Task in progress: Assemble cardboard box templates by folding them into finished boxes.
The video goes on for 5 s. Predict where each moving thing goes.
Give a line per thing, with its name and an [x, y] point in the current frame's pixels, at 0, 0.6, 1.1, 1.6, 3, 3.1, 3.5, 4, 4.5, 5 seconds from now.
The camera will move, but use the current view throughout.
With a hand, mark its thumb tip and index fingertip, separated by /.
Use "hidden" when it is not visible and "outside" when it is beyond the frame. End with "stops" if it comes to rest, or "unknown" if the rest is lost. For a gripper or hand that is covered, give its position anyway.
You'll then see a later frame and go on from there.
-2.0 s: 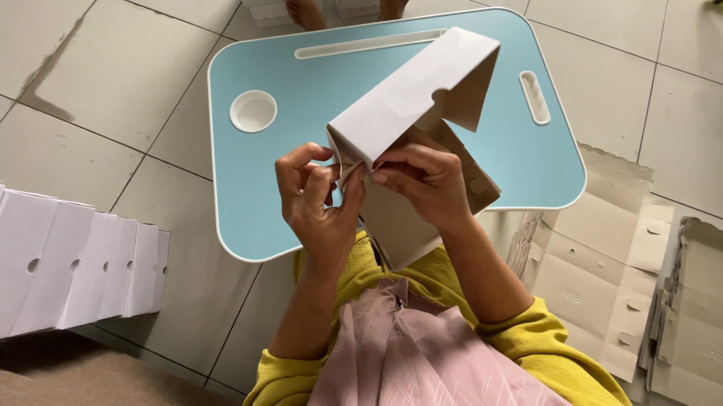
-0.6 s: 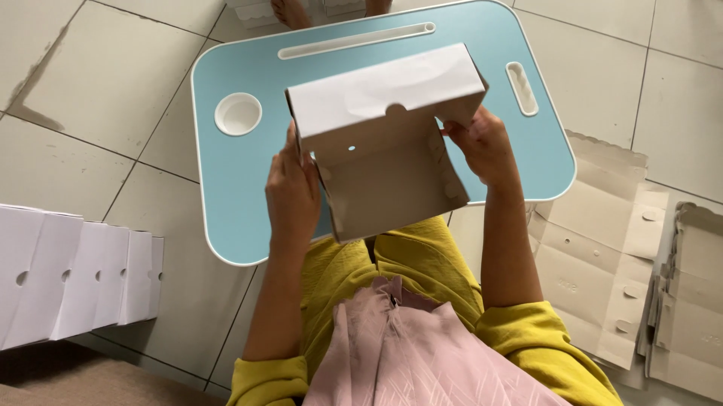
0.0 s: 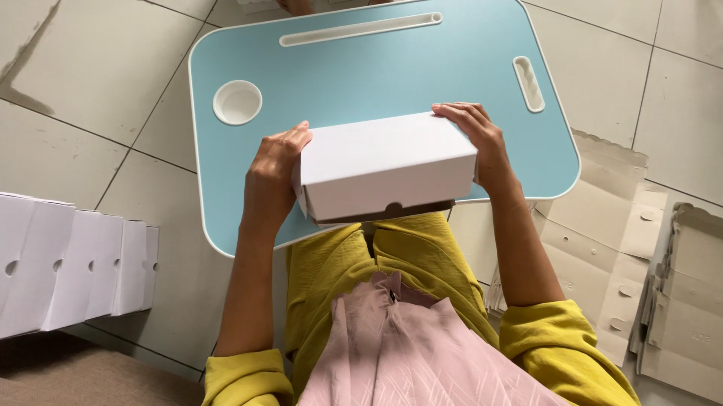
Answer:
white cardboard box with lid: [386, 169] [378, 172] [368, 164] [280, 157] outside outside hidden hidden hidden hidden
die-cut cardboard box template: [590, 242] [590, 242] [590, 242] [590, 242] [590, 242] [590, 242] [590, 242] [590, 242] [603, 257] [590, 249]
left hand: [312, 153]/[310, 134] [315, 198]/[298, 142] [344, 208]/[334, 171] [265, 204]/[208, 180] [262, 180]/[240, 150] [286, 171]/[265, 140] [360, 171]/[342, 141] [431, 147]/[420, 107] [501, 157]/[501, 116] [494, 150]/[492, 110]
right hand: [439, 139]/[435, 112] [461, 167]/[463, 121] [407, 197]/[406, 163] [342, 172]/[352, 141] [249, 159]/[221, 143] [276, 152]/[250, 138] [382, 145]/[376, 127] [536, 166]/[546, 143] [534, 214]/[565, 215] [525, 201]/[550, 201]

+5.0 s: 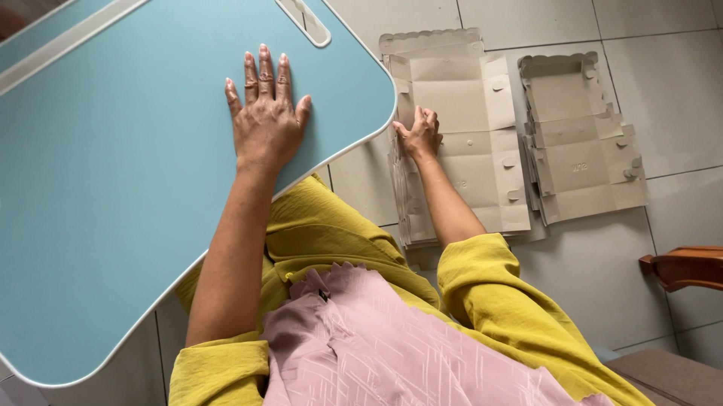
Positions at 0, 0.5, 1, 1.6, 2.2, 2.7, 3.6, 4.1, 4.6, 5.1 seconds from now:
die-cut cardboard box template: [461, 138] [462, 142] [464, 94] [115, 101] [49, 153] [87, 160] [83, 160] [98, 170] [6, 208] [45, 163]
left hand: [307, 97]/[281, 55] [307, 97]/[283, 56] [305, 97]/[283, 56] [88, 152]/[62, 111] [208, 257]/[160, 207] [181, 280]/[185, 258] [252, 246]/[223, 210] [205, 257]/[200, 238] [94, 273]/[81, 267] [69, 196]/outside
right hand: [394, 121]/[415, 109] [438, 110]/[427, 117] [493, 34]/[479, 32] [63, 101]/[53, 67] [258, 199]/[243, 159] [274, 210]/[264, 198] [244, 222]/[220, 190] [288, 182]/[269, 174] [278, 131]/[274, 113] [240, 78]/[238, 53]

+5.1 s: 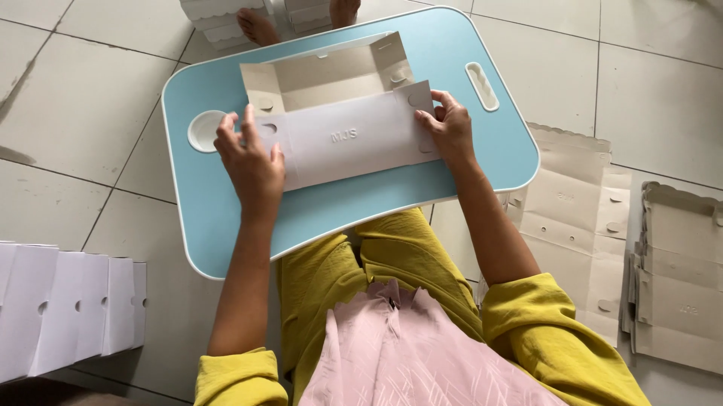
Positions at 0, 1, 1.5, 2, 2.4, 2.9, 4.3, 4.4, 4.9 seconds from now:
die-cut cardboard box template: [339, 118] [337, 113] [344, 130] [347, 131] [349, 130] [349, 129] [338, 127] [337, 128] [332, 128]
left hand: [274, 148]/[248, 107] [361, 155]/[353, 120] [353, 151]/[343, 124] [341, 137]/[322, 105] [339, 135]/[314, 104] [340, 132]/[327, 98] [290, 120]/[268, 93] [284, 125]/[261, 98] [279, 131]/[256, 102]
right hand: [420, 112]/[425, 95] [327, 62]/[329, 40] [330, 88]/[344, 94] [327, 112]/[320, 97] [335, 117]/[336, 88] [335, 115]/[330, 90] [362, 88]/[366, 69] stops

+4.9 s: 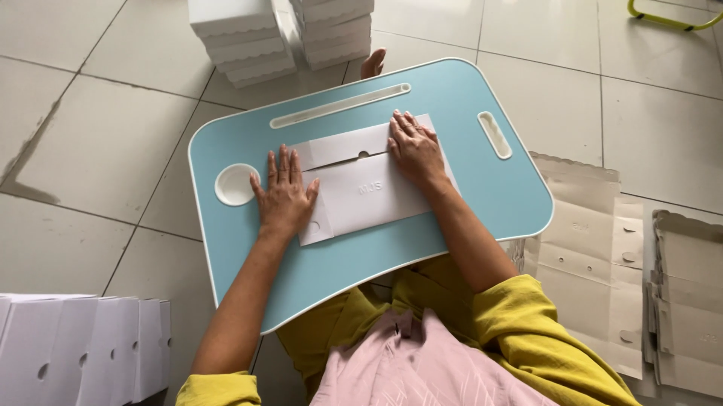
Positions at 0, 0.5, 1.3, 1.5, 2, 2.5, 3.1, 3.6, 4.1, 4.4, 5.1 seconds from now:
die-cut cardboard box template: [368, 178] [373, 177] [379, 173] [379, 173] [379, 173] [383, 166] [374, 156] [375, 156] [375, 159] [376, 157] [383, 165]
left hand: [317, 181]/[295, 154] [319, 178]/[297, 152] [312, 171]/[295, 152] [312, 171]/[297, 151] [304, 175]/[295, 151] [360, 176]/[347, 151] [352, 168]/[337, 140] [349, 172]/[340, 142] [327, 196]/[302, 163] [342, 214]/[317, 158] [322, 196]/[317, 144]
right hand: [389, 139]/[390, 120] [342, 176]/[337, 151] [436, 127]/[440, 102] [437, 127]/[446, 102] [438, 124]/[444, 104] [358, 181]/[350, 153] [389, 137]/[388, 114] [402, 149]/[398, 126] [422, 148]/[427, 120] [421, 154]/[433, 111] [443, 133]/[451, 95]

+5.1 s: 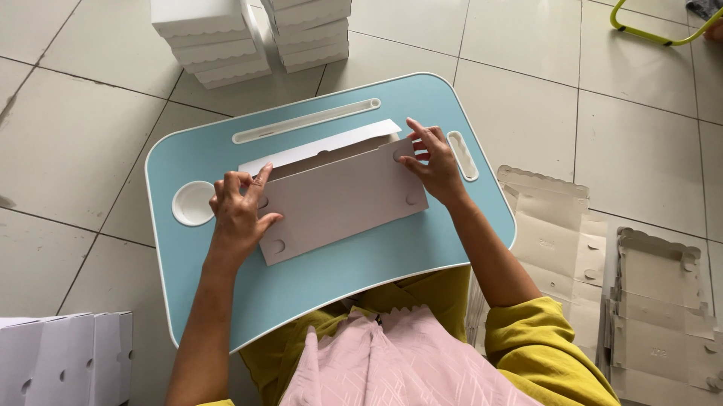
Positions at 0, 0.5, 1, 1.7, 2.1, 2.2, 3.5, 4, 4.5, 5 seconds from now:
die-cut cardboard box template: [337, 192] [331, 205] [331, 196] [333, 197] [334, 206] [331, 196] [324, 188] stops
left hand: [277, 218]/[270, 167] [279, 273]/[275, 280] [310, 299]/[298, 280] [282, 307]/[288, 293] [301, 307]/[300, 319] [296, 292]/[301, 305] [377, 307]/[382, 270] [376, 306]/[379, 272] [241, 276]/[235, 245] [312, 252]/[312, 225]
right hand: [402, 158]/[409, 120] [440, 215]/[433, 217] [423, 256]/[417, 252] [435, 249]/[425, 223] [439, 266]/[418, 276] [431, 259]/[408, 265] [404, 244]/[408, 212] [362, 227]/[359, 205] stops

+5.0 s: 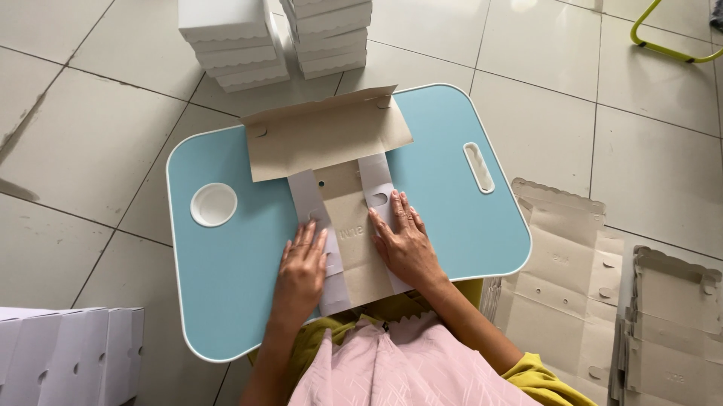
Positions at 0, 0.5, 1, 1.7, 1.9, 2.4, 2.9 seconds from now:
die-cut cardboard box template: [339, 194] [339, 195] [337, 205] [343, 210] [339, 208] [341, 207] [346, 207]
left hand: [324, 257]/[326, 230] [333, 255]/[331, 227] [311, 232]/[303, 200] [327, 241]/[309, 208] [327, 245]/[310, 213] [251, 172]/[242, 158] [300, 172]/[299, 155]
right hand: [373, 236]/[370, 212] [394, 203]/[394, 176] [359, 213]/[364, 179] [362, 160]/[350, 140] [341, 148]/[337, 124] [341, 150]/[336, 122] [355, 134]/[352, 107]

